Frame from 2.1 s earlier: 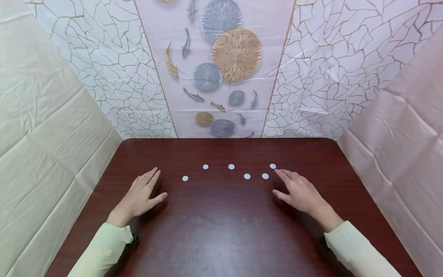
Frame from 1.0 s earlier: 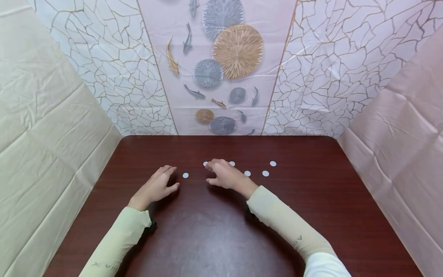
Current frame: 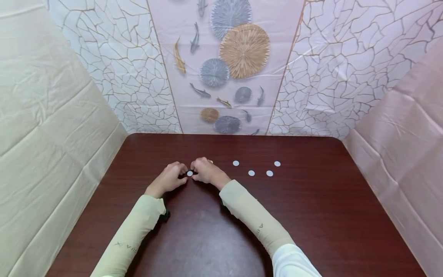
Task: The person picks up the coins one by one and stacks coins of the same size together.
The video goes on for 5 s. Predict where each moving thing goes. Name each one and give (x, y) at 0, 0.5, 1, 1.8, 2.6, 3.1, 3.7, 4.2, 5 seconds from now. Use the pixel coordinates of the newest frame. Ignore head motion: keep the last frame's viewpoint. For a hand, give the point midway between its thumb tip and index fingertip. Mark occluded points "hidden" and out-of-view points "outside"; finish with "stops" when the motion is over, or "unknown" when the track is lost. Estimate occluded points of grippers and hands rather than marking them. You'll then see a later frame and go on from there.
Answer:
small silver coin: (190, 173) (190, 173) (189, 174) (198, 189) (204, 198) stops
left hand: (192, 175) (193, 174) (193, 174) (202, 190) (206, 198) stops
right hand: (197, 173) (197, 175) (196, 174) (207, 191) (211, 191) (215, 166) stops

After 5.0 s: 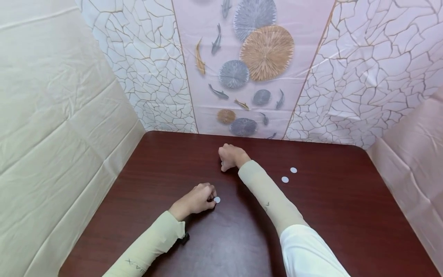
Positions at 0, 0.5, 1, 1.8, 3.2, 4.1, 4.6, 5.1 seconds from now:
small silver coin: (223, 164) (224, 163) (225, 169) (225, 185) (219, 199) stops
right hand: (228, 165) (228, 164) (231, 171) (231, 186) (225, 201) stops

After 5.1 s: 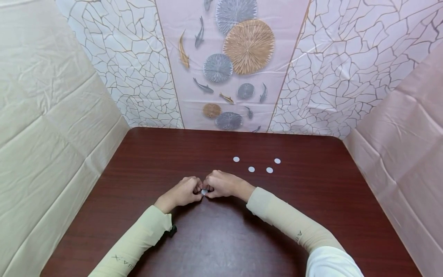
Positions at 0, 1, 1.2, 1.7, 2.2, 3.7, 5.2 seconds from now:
right hand: (210, 193) (219, 185) (227, 180) (248, 169) (254, 167) (256, 170) (257, 173)

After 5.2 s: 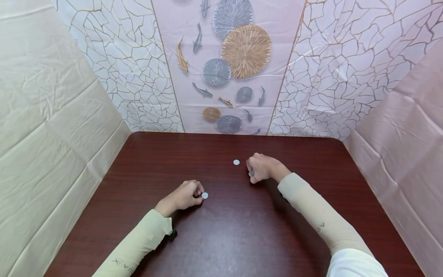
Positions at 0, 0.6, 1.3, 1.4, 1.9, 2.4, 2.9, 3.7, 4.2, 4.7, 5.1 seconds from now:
small silver coin: (251, 174) (257, 183) (268, 192) (271, 193) (279, 196) stops
right hand: (257, 175) (262, 183) (274, 192) (276, 193) (284, 196) stops

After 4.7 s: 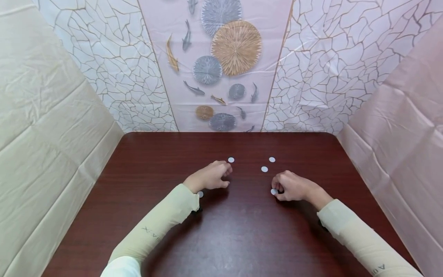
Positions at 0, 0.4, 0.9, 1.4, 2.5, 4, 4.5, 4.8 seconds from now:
small silver coin: (264, 169) (264, 169) (264, 169) (264, 169) (265, 170) (267, 175) (267, 180) (268, 183)
left hand: (234, 177) (247, 173) (259, 171) (267, 168) (269, 170) (268, 176) (269, 181) (271, 185)

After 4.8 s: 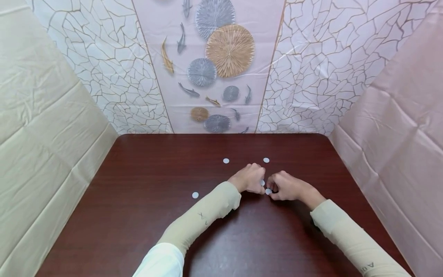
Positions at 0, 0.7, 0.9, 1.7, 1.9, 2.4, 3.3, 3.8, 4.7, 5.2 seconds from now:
small silver coin: (262, 183) (266, 189) stops
left hand: (265, 185) (268, 191) (269, 191) (269, 191) (270, 191) (269, 190) (268, 189) (268, 188) (267, 188) (249, 173)

